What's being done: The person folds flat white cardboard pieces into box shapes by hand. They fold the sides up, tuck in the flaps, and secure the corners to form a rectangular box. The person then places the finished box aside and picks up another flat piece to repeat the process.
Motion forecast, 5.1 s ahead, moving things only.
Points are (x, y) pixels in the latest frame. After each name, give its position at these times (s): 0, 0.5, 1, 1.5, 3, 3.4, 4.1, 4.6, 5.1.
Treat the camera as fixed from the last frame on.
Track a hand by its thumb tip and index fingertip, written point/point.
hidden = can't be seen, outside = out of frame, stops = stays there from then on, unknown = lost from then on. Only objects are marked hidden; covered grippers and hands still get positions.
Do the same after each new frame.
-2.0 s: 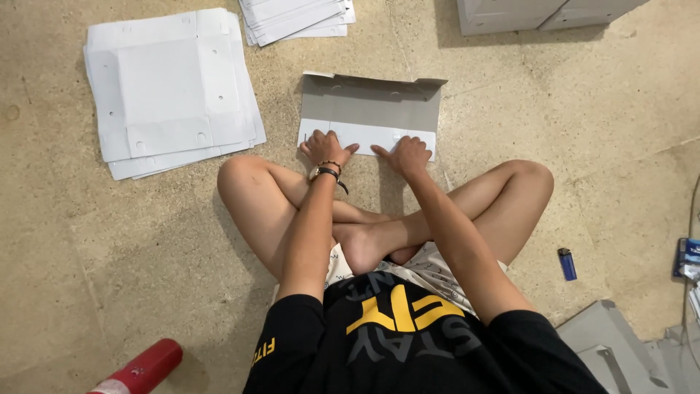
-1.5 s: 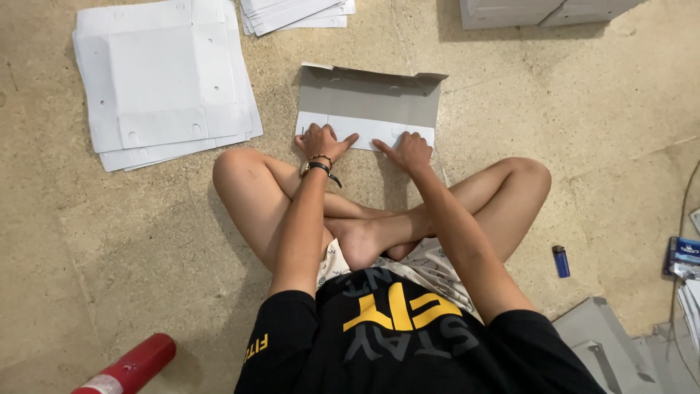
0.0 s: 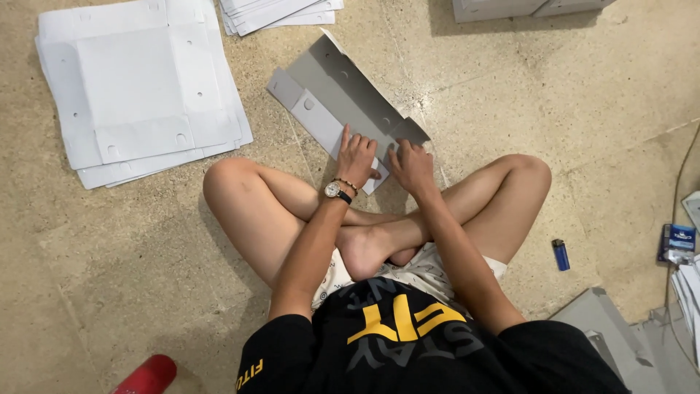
white and grey cardboard box blank: (345, 113) (360, 101) (362, 98) (366, 95) (378, 103) stops
left hand: (379, 177)/(372, 148) (353, 192)/(351, 152) (339, 159)/(343, 144) (339, 148)/(338, 144) (369, 152)/(351, 123) (362, 148)/(347, 121) (371, 156)/(357, 131) (374, 159)/(367, 135) (372, 155)/(368, 132)
right hand: (389, 151)/(397, 142) (389, 138)/(402, 118) (409, 154)/(422, 128) (382, 156)/(380, 151) (357, 171)/(368, 132) (358, 170)/(362, 137) (361, 170)/(380, 133) (358, 171)/(369, 135) (359, 168)/(377, 130)

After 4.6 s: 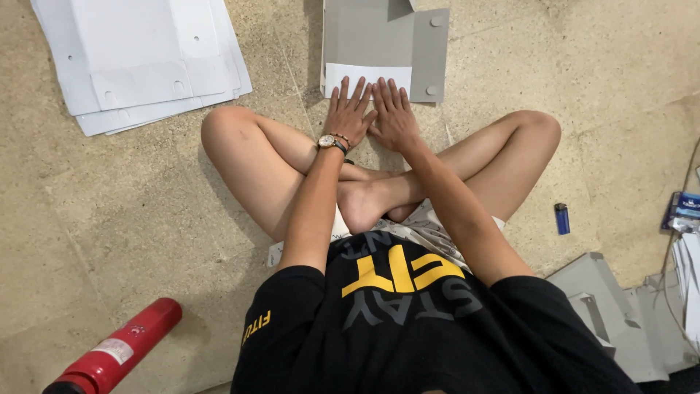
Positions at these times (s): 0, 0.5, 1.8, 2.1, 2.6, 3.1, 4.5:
white and grey cardboard box blank: (381, 46) (383, 48) (378, 31) (377, 40) (373, 56) (358, 56) (356, 48)
left hand: (377, 111)/(371, 85) (376, 107)/(373, 82) (381, 97)/(375, 63) (368, 101)/(369, 72) (356, 100)/(351, 80) (318, 80)/(327, 51) (336, 115)/(336, 98)
right hand: (361, 124)/(373, 85) (362, 121)/(382, 80) (369, 110)/(391, 66) (397, 86)/(424, 56) (393, 96)/(401, 83) (398, 98)/(416, 68) (392, 124)/(382, 97)

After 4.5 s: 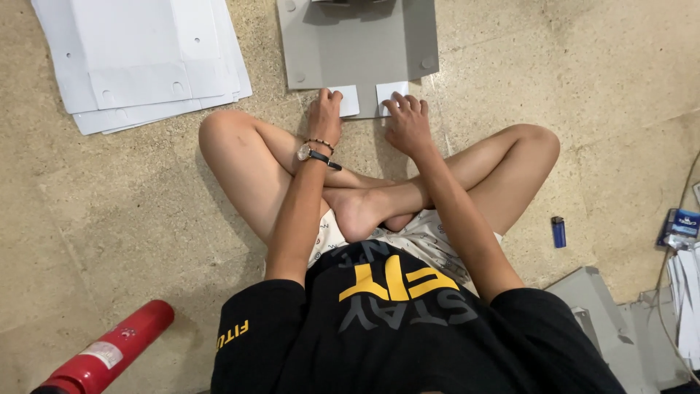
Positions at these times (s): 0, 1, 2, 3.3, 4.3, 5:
white and grey cardboard box blank: (359, 53) (362, 66) (357, 65) (359, 61) (356, 64) (354, 67)
left hand: (337, 119)/(337, 102) (365, 107)/(356, 79) (363, 107)/(351, 78) (364, 105)/(351, 75) (361, 106)/(350, 78) (360, 113)/(348, 71)
right hand: (392, 130)/(383, 103) (352, 126)/(360, 90) (349, 124)/(369, 91) (652, 229)/(688, 247) (380, 103)/(404, 67) (360, 122)/(373, 89)

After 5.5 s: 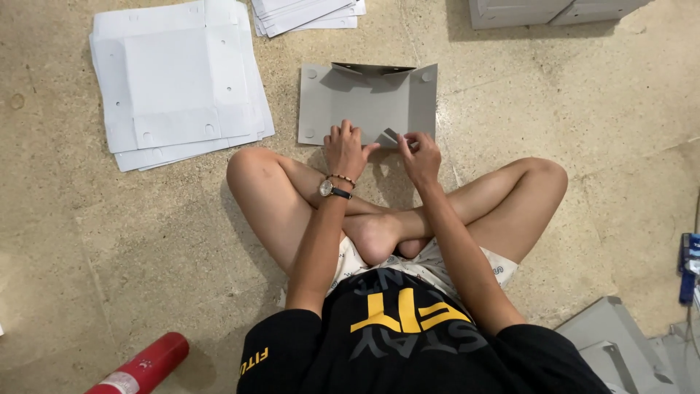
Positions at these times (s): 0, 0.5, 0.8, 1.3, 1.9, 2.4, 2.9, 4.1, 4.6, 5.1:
left hand: (378, 145)/(358, 140) (330, 127)/(306, 110) (363, 102)/(347, 71) (368, 92)/(350, 73) (326, 86)/(320, 65) (325, 117)/(299, 112) (340, 120)/(329, 107) (340, 120)/(327, 112) (340, 119)/(331, 112) (345, 125)/(338, 119)
right hand: (398, 136)/(406, 137) (416, 127)/(421, 136) (395, 116)/(400, 99) (377, 100)/(386, 83) (403, 98)/(414, 83) (426, 131)/(435, 127) (414, 132)/(412, 125) (439, 119)/(430, 116) (431, 122)/(426, 117) (421, 128)/(417, 121)

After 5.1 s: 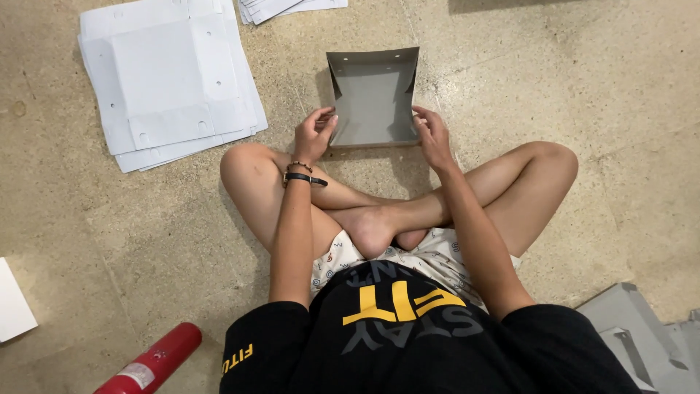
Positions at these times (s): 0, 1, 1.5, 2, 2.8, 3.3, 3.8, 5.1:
white and grey cardboard box blank: (373, 100) (370, 96) (382, 91) (380, 92) (374, 93) (365, 103) (367, 87) (376, 89)
left hand: (337, 116)/(331, 110) (372, 122)/(367, 114) (418, 111)/(418, 109) (420, 111)/(414, 103) (421, 114)/(421, 101) (375, 150)/(328, 112) (378, 137)/(377, 109) (425, 98)/(401, 87)
right hand: (418, 115)/(414, 106) (417, 121)/(417, 135) (441, 105)/(430, 113) (435, 106)/(428, 116) (425, 113)/(419, 111) (424, 120)/(448, 97) (436, 107)/(463, 85) (425, 120)/(428, 120)

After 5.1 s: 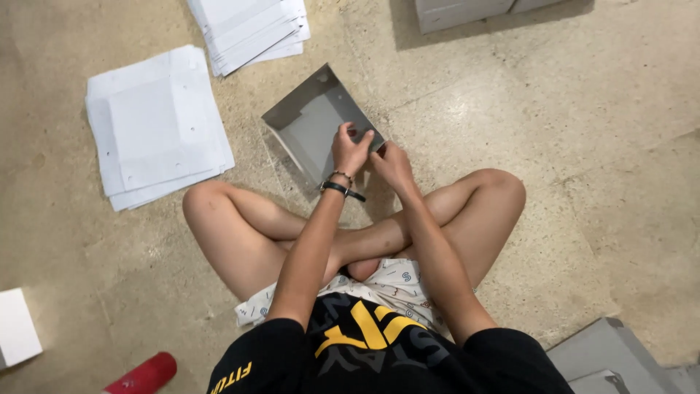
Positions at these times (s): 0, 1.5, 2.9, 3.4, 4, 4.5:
left hand: (372, 134)/(352, 124) (368, 138)/(361, 138) (375, 130)/(368, 124) (359, 102)/(363, 104) (378, 123)/(379, 113) (373, 121)/(373, 115)
right hand: (369, 155)/(377, 155) (375, 145)/(379, 143) (385, 132)/(385, 128) (381, 138)/(378, 132) (386, 139)/(381, 134) (379, 125)/(381, 127)

